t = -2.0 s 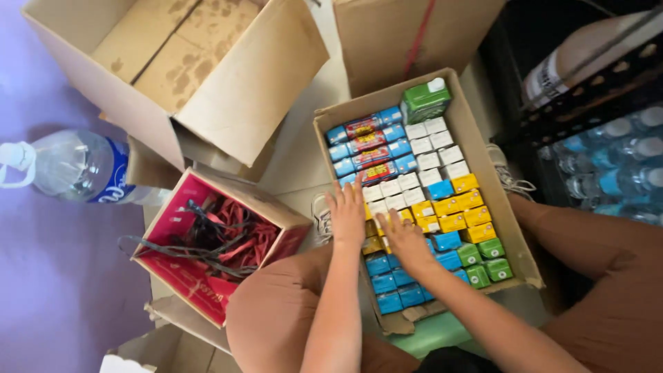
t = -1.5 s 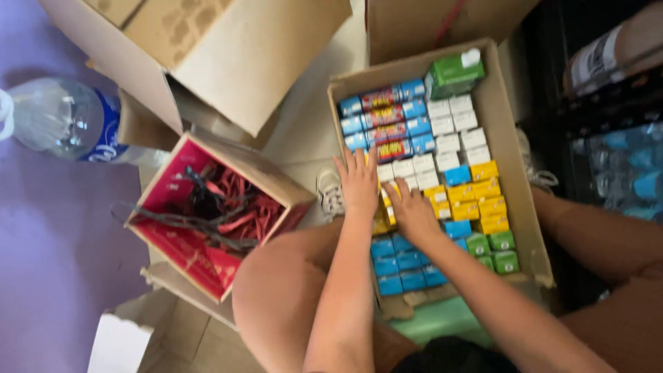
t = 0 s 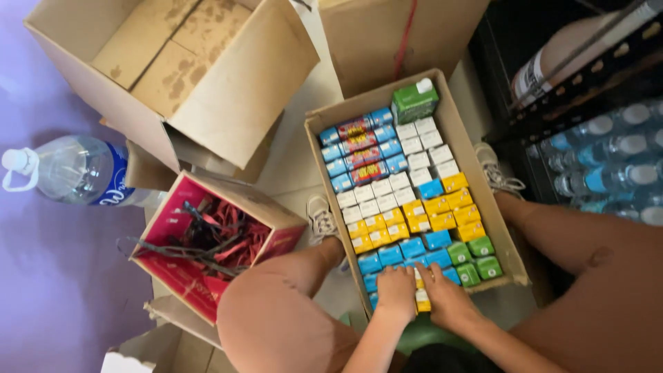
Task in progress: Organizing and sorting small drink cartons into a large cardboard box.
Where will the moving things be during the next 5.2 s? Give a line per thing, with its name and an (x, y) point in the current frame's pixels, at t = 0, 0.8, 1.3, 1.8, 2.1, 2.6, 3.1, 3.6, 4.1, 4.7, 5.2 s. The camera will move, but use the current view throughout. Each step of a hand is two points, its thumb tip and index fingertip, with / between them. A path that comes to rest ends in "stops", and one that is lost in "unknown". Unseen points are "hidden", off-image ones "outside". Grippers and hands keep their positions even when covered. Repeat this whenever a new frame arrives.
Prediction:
pair of yellow drink cartons: (406, 290) (337, 123) (333, 114) (323, 120) (317, 124) stops
pair of yellow drink cartons: (422, 291) (341, 112) (347, 104) (341, 108) (340, 113) stops
left hand: (409, 294)/(407, 273) (343, 137)/(333, 109) (333, 132)/(333, 93) (332, 137)/(326, 99) (349, 159)/(310, 148) (474, 170)/(460, 158) unknown
right hand: (437, 305)/(416, 260) (357, 137)/(340, 104) (356, 136)/(368, 102) (352, 149)/(353, 109) (377, 172)/(395, 146) (470, 195)/(459, 184) unknown

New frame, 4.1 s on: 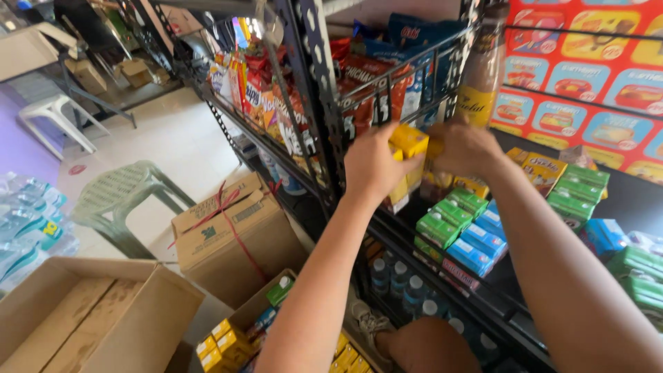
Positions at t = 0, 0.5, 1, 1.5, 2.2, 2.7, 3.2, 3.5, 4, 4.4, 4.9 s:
bunch of yellow drink cartons: (406, 157) (313, 289) hidden hidden hidden hidden hidden hidden hidden hidden outside
bunch of yellow drink cartons: (437, 161) (378, 226) hidden hidden hidden hidden hidden hidden hidden hidden hidden
yellow chocolate drink carton: (470, 188) (470, 188) (470, 188) (470, 188) (470, 188) (479, 141) (484, 185) (480, 211) (443, 231) (345, 287) outside
small yellow Chuckie carton: (542, 171) (542, 171) (542, 171) (542, 171) (542, 171) (542, 171) (545, 157) (518, 180) (519, 169) (484, 152) (345, 366)
left hand: (423, 158)/(397, 125) (326, 282)/(295, 256) unknown
right hand: (438, 172)/(427, 139) (386, 265)/(374, 230) outside outside (483, 148)/(510, 110) (517, 178)/(527, 136) (520, 122)/(528, 126) (505, 174)/(535, 169) (497, 186)/(526, 169) (483, 163)/(528, 129) outside/(357, 346)

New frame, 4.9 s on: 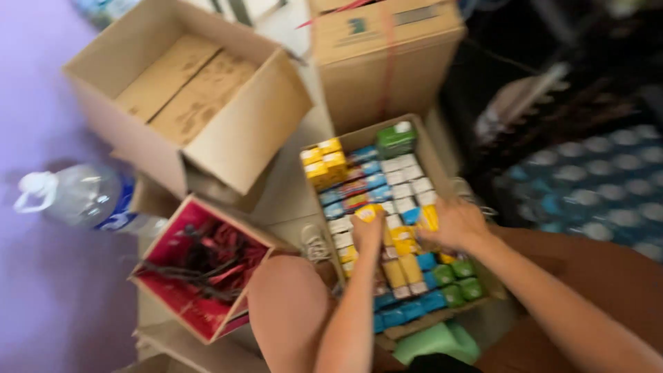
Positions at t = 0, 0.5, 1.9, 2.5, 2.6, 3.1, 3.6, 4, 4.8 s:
yellow chocolate drink carton: (369, 217) (371, 198) hidden hidden hidden hidden (375, 225) stops
small yellow Chuckie carton: (430, 220) (433, 253) hidden hidden hidden hidden (432, 243) stops
bunch of green Milo cartons: outside outside outside outside outside hidden (431, 248) (440, 280) (428, 282)
left hand: (385, 212)/(361, 217) (385, 212)/(353, 193) outside outside outside (660, 89)/outside (374, 237)/(381, 239) (405, 298)/(415, 274) (384, 282)/(383, 243)
right hand: (419, 234)/(444, 206) (434, 247)/(440, 251) outside outside outside outside (424, 255)/(431, 226) (420, 293)/(424, 269) (442, 269)/(443, 278)

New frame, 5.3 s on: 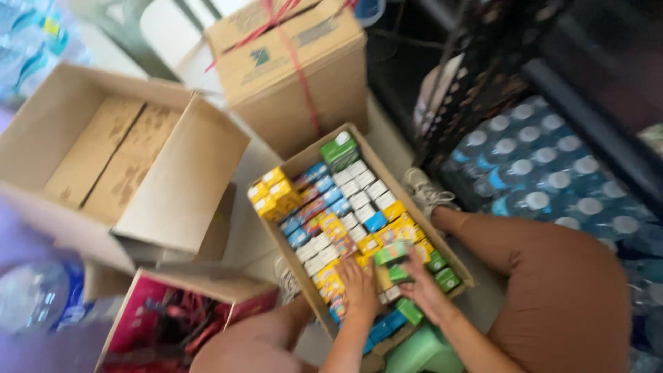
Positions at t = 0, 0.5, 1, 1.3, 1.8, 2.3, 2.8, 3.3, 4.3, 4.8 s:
bunch of green Milo cartons: (397, 264) hidden hidden hidden hidden hidden hidden hidden outside outside
left hand: (372, 282)/(367, 253) (405, 245)/(394, 221) outside outside outside outside unknown
right hand: (406, 267)/(406, 246) (429, 291)/(435, 258) outside outside outside outside outside outside outside outside

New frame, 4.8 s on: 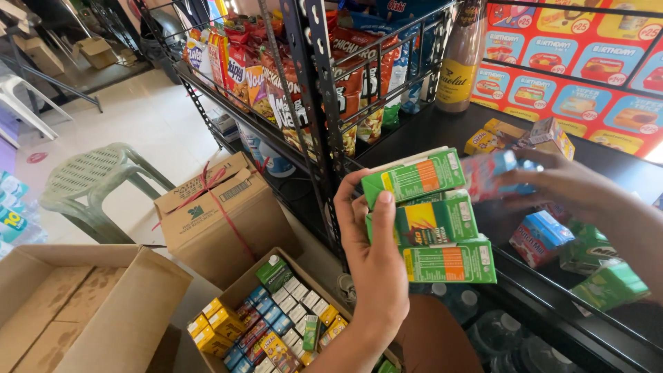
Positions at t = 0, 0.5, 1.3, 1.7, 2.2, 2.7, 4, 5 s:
bunch of green Milo cartons: (430, 218) (313, 280) (300, 357) (301, 345) stops
row of blue and pink milk cartons: (499, 174) (434, 225) (332, 351) (334, 346) (331, 353) stops
pair of blue and pink milk cartons: (541, 239) (541, 239) (541, 239) (541, 239) (541, 239) (541, 239) (550, 228) (322, 289)
bunch of green Milo cartons: (599, 267) (599, 267) (599, 267) (599, 267) (599, 267) (599, 267) (639, 263) (533, 372)
left hand: (382, 198)/(370, 175) (269, 280)/(264, 263) (313, 372)/(298, 359) (317, 360)/(295, 349) (374, 316)/(359, 295) (582, 258)/(635, 178) (544, 262)/(561, 213) (347, 306)/(319, 290)
right hand: (505, 181)/(503, 158) (498, 208)/(431, 201) outside/(342, 346) outside/(340, 353) outside/(468, 319) outside/(655, 217) (658, 324)/(588, 257) outside

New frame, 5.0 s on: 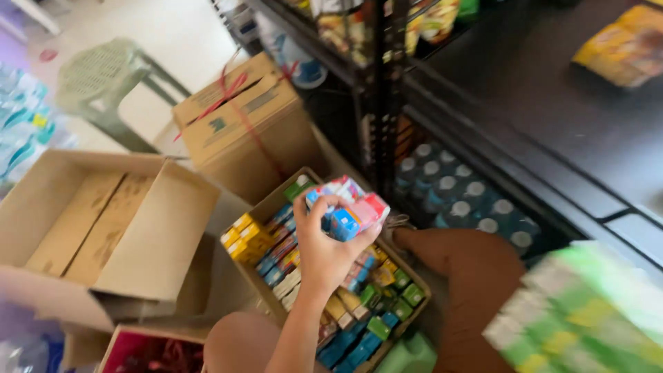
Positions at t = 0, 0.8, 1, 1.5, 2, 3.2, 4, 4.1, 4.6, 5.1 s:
pair of blue and pink milk cartons: (348, 208) hidden hidden hidden (315, 291) hidden hidden hidden hidden hidden
bunch of green Milo cartons: (580, 316) (386, 281) (382, 275) (382, 275) (382, 275) hidden hidden hidden hidden hidden
left hand: (376, 229)/(345, 210) (344, 321)/(334, 296) (341, 313)/(328, 282) (355, 302)/(316, 266) (381, 287)/(352, 257) outside outside outside outside outside
right hand: (540, 367)/(542, 332) (385, 312)/(369, 285) (379, 301)/(366, 276) (376, 301)/(381, 265) (389, 280)/(411, 260) outside outside outside unknown

